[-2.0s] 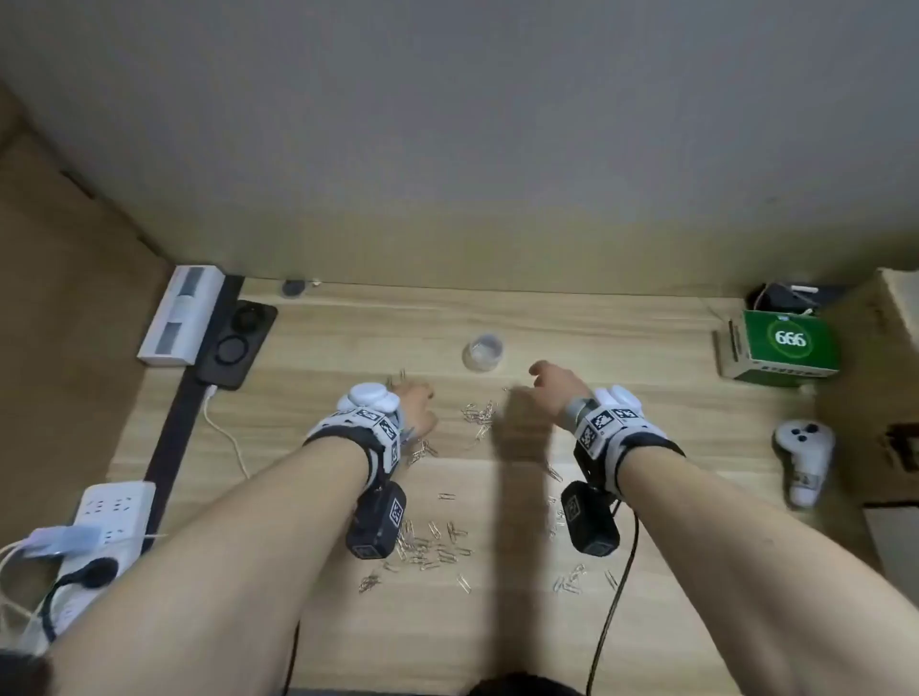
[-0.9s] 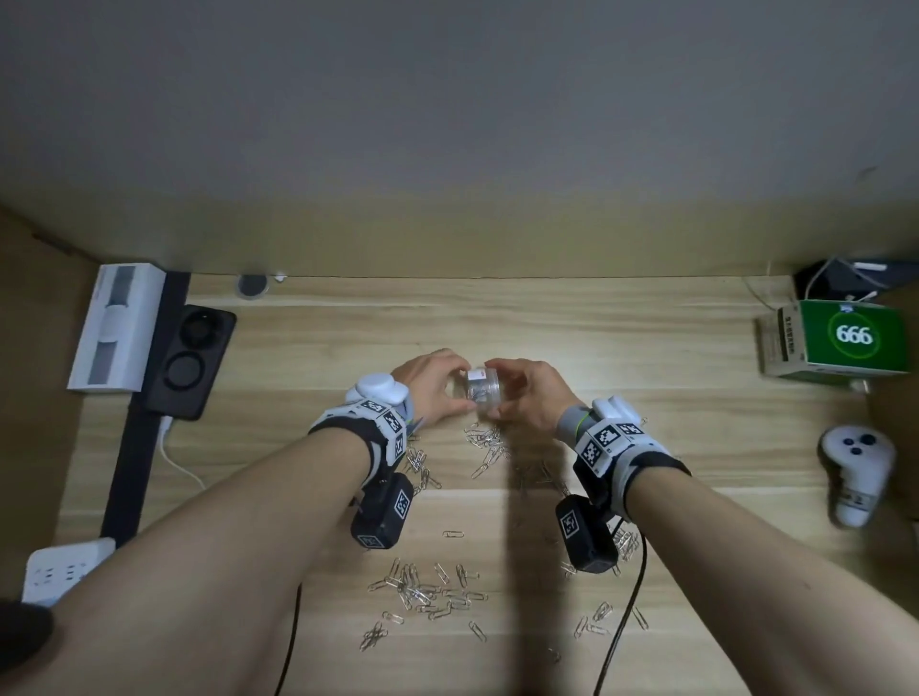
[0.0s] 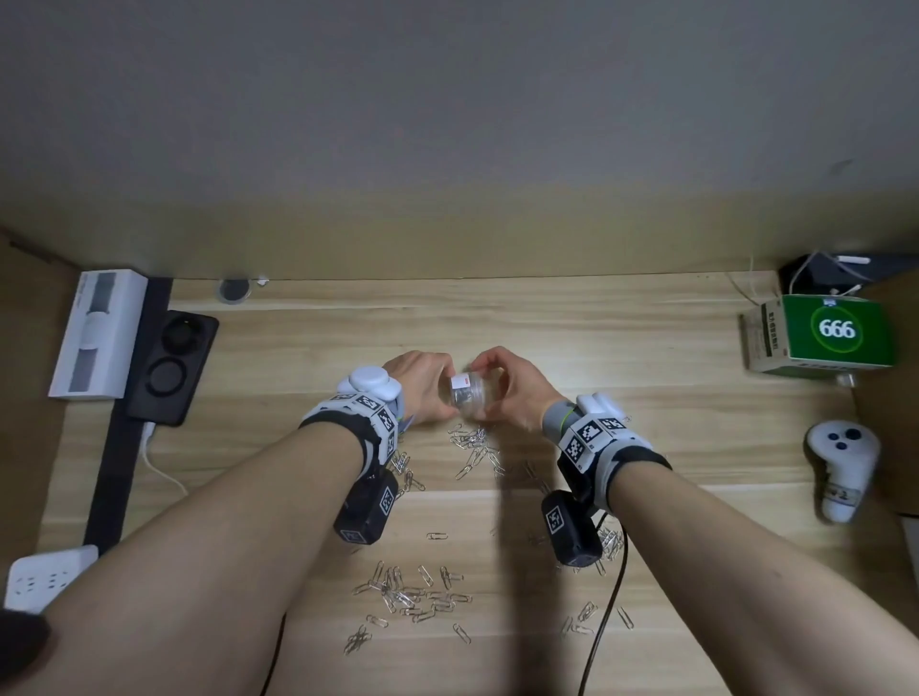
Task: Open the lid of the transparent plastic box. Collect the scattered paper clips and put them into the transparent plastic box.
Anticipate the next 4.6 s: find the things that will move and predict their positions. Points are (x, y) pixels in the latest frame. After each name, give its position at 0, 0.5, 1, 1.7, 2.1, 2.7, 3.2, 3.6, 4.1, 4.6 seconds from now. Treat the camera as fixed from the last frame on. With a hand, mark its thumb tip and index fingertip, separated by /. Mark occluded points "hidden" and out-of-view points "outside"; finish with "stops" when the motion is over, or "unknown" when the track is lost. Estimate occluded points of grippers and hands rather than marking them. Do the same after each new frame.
small round transparent plastic box: (465, 390) (465, 394) (494, 436) (477, 508) (480, 507) (459, 432) (426, 364) (409, 347) stops
round transparent plastic lid: (478, 390) (480, 390) hidden hidden hidden (474, 427) (494, 346) (507, 349) stops
left hand: (460, 411)/(451, 387) (467, 418)/(453, 392) (415, 415)/(419, 416) (440, 477)/(451, 457) (475, 532)/(487, 472) (460, 456)/(446, 412) (432, 386)/(425, 343) (418, 369)/(401, 330) (372, 404)/(356, 362) (411, 477)/(408, 443)
right hand: (474, 421)/(472, 370) (470, 399)/(474, 367) (468, 393)/(475, 379) (512, 438)/(518, 456) (508, 484)/(505, 493) (468, 409)/(471, 423) (484, 366)/(495, 343) (500, 370)/(500, 347) (442, 387)/(447, 360) (465, 469)/(459, 455)

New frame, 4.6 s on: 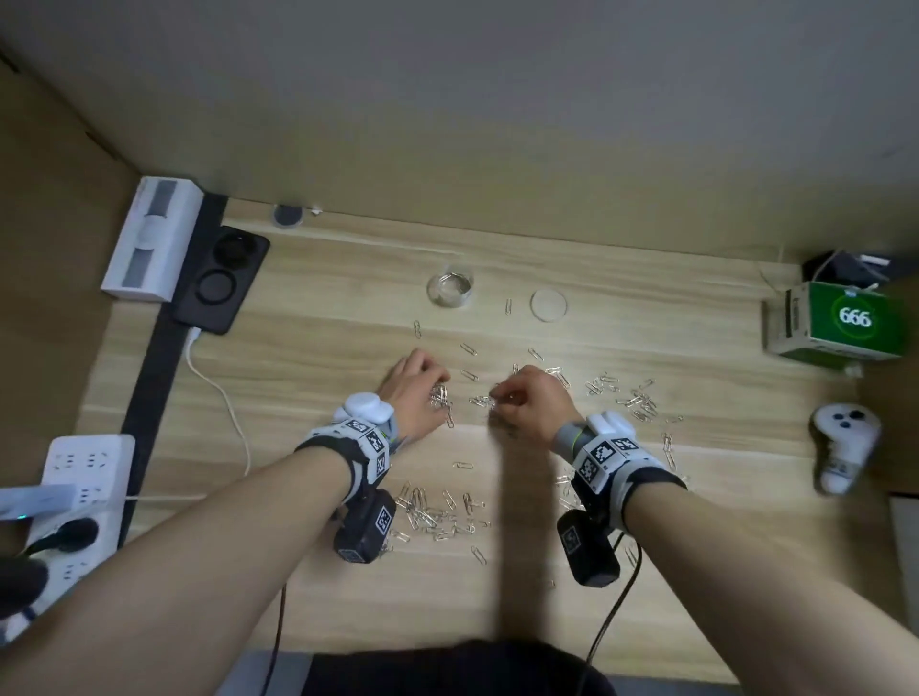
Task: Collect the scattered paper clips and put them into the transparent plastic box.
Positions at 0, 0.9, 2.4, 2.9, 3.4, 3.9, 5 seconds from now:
left hand: (447, 412)/(446, 381) (429, 433)/(436, 433) (397, 300)/(407, 290) (419, 352)/(430, 342) (407, 402)/(418, 392) (437, 406)/(440, 353) (425, 530)/(395, 466)
right hand: (498, 412)/(493, 400) (500, 432)/(499, 434) (466, 283)/(467, 284) (503, 340)/(494, 329) (473, 381)/(466, 329) (494, 471)/(486, 418) (471, 510)/(481, 451)

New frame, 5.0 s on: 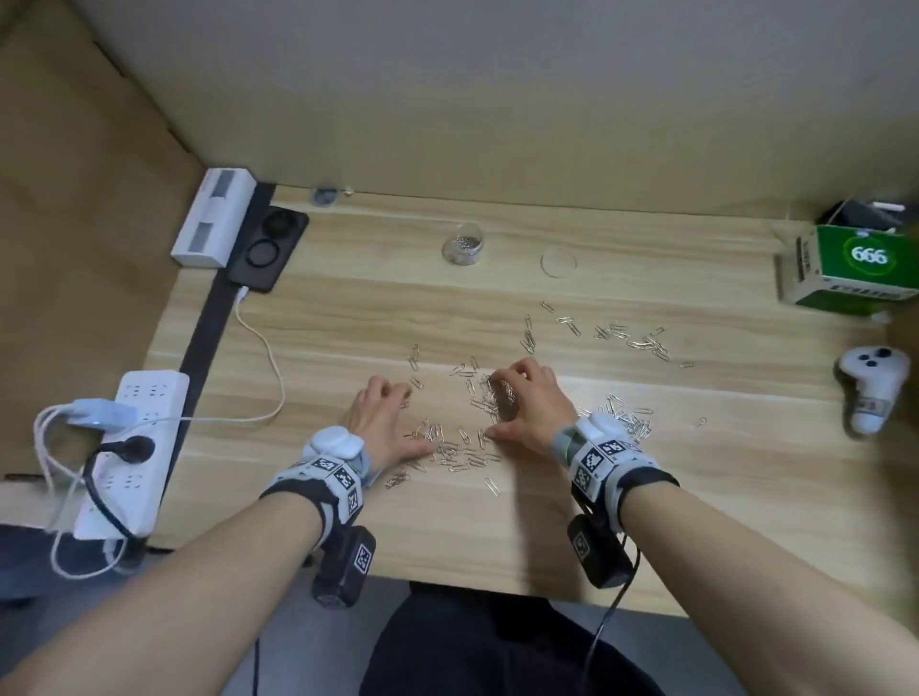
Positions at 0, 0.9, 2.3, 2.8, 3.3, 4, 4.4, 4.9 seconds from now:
bunch of silver paper clips: (454, 448) (500, 424) (487, 408) (487, 408) (487, 408) (487, 408) (487, 408) (470, 415)
left hand: (439, 446)/(412, 394) (489, 439)/(485, 429) (474, 229)/(473, 223) (427, 227)/(430, 223) (405, 251)/(409, 247) (460, 354)/(464, 335) (466, 385)/(481, 370) (391, 423)/(395, 380)
right hand: (483, 434)/(492, 383) (530, 407)/(539, 403) (503, 272)/(510, 268) (474, 228)/(478, 222) (465, 212)/(457, 213) (524, 348)/(515, 339) (526, 383)/(524, 363) (444, 411)/(451, 385)

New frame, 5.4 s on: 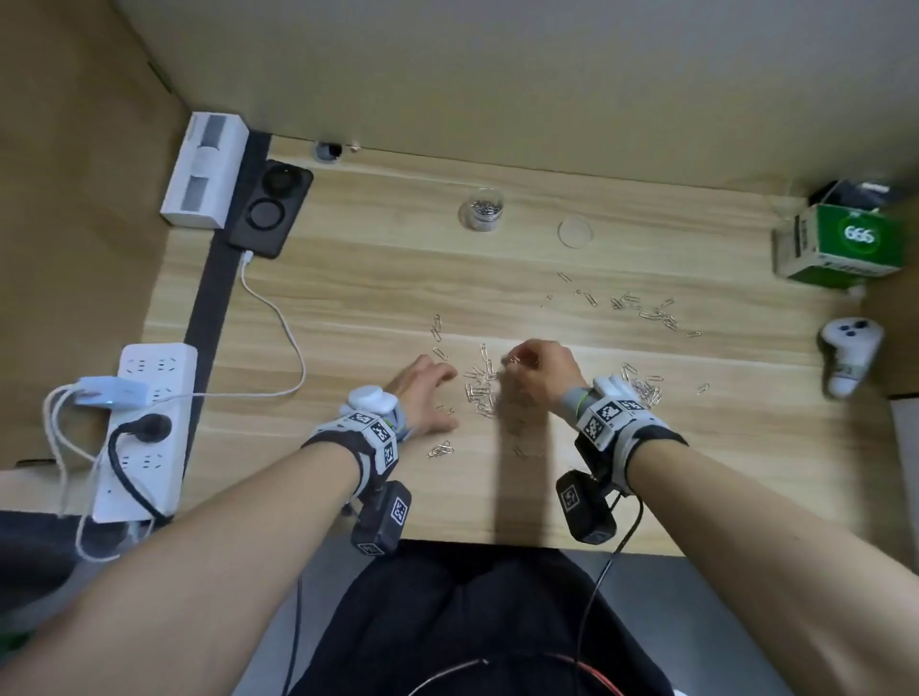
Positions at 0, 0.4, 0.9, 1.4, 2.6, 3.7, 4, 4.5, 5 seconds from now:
bunch of silver paper clips: (482, 390) (517, 392) (505, 402) (488, 404) (488, 404) (488, 404) (520, 394) (499, 404) (514, 406)
left hand: (461, 426)/(455, 376) (506, 417)/(499, 383) (487, 404)/(481, 404) (470, 353)/(464, 354) (477, 196)/(489, 184) (490, 364)/(476, 342) (526, 402)/(516, 379) (461, 448)/(435, 414) (519, 441)/(494, 386)
right hand: (509, 372)/(508, 365) (546, 398)/(548, 397) (519, 418)/(524, 393) (517, 379)/(515, 383) (525, 216)/(523, 206) (607, 393)/(609, 387) (603, 421)/(652, 398) (538, 407)/(528, 404) (568, 416)/(569, 412)

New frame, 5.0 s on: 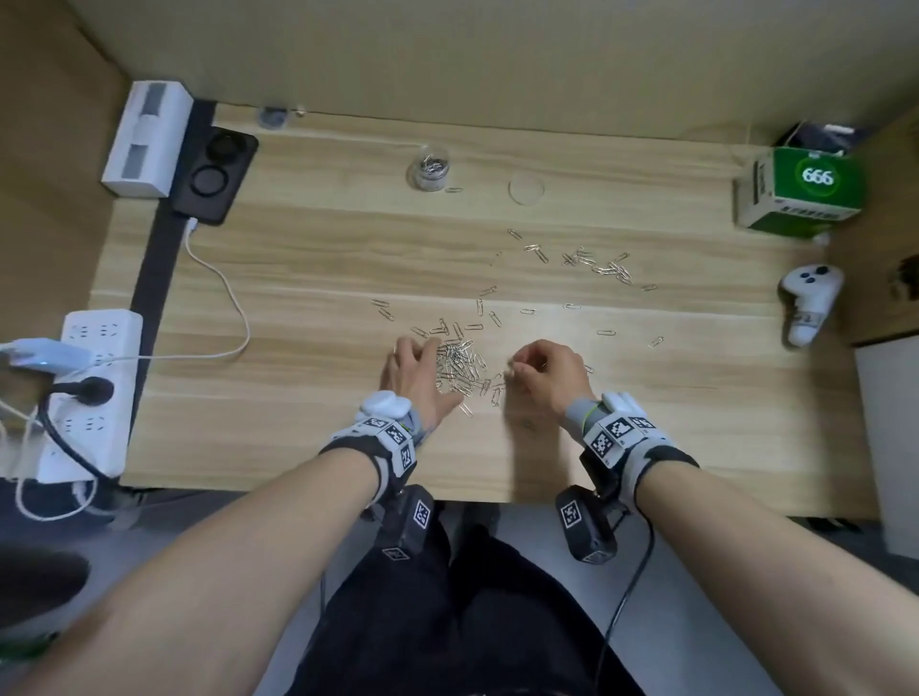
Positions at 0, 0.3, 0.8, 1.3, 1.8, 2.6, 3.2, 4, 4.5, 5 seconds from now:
bunch of silver paper clips: (459, 364) (469, 363) (447, 369) (420, 370) (420, 370) (420, 370) (420, 370) (420, 370) (461, 354) (429, 371)
left hand: (462, 398)/(437, 344) (469, 383)/(457, 347) (431, 364)/(422, 364) (399, 289)/(389, 291) (431, 160)/(423, 162) (421, 157)/(430, 157) (354, 182)/(368, 177) (415, 317)/(403, 301) (464, 380)/(459, 342) (393, 408)/(390, 370)
right hand: (511, 371)/(513, 367) (512, 399)/(537, 359) (468, 376)/(474, 353) (450, 302)/(460, 304) (469, 199)/(476, 202) (473, 178)/(480, 180) (423, 175)/(416, 160) (506, 303)/(515, 303) (526, 405)/(583, 386) (455, 380)/(452, 360)

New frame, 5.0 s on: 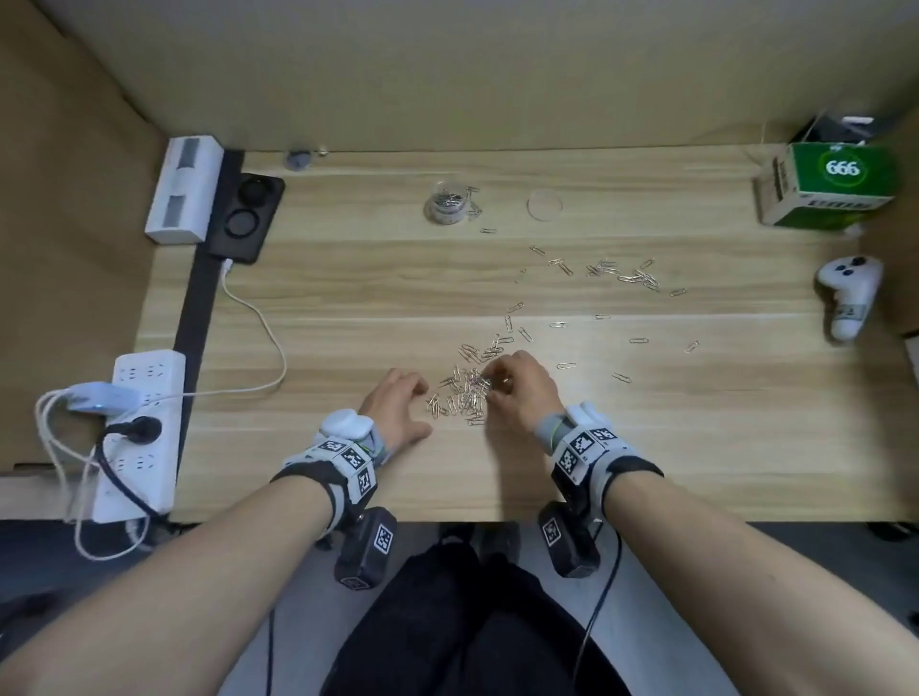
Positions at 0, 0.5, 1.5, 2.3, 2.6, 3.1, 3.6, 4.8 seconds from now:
bunch of silver paper clips: (465, 390) (515, 377) (499, 361) (510, 379) (505, 376) (512, 369) (503, 376) (487, 370)
left hand: (432, 429)/(426, 392) (515, 373)/(506, 355) (432, 372)/(446, 339) (485, 430)/(485, 444) (477, 433)/(477, 441) (543, 404)/(512, 397) (450, 374)/(451, 337) (462, 408)/(463, 343)
right hand: (491, 398)/(487, 378) (631, 373)/(647, 353) (517, 371)/(513, 319) (569, 439)/(560, 457) (530, 399)/(520, 407) (614, 407)/(621, 361) (551, 356)/(560, 314) (507, 380)/(495, 334)

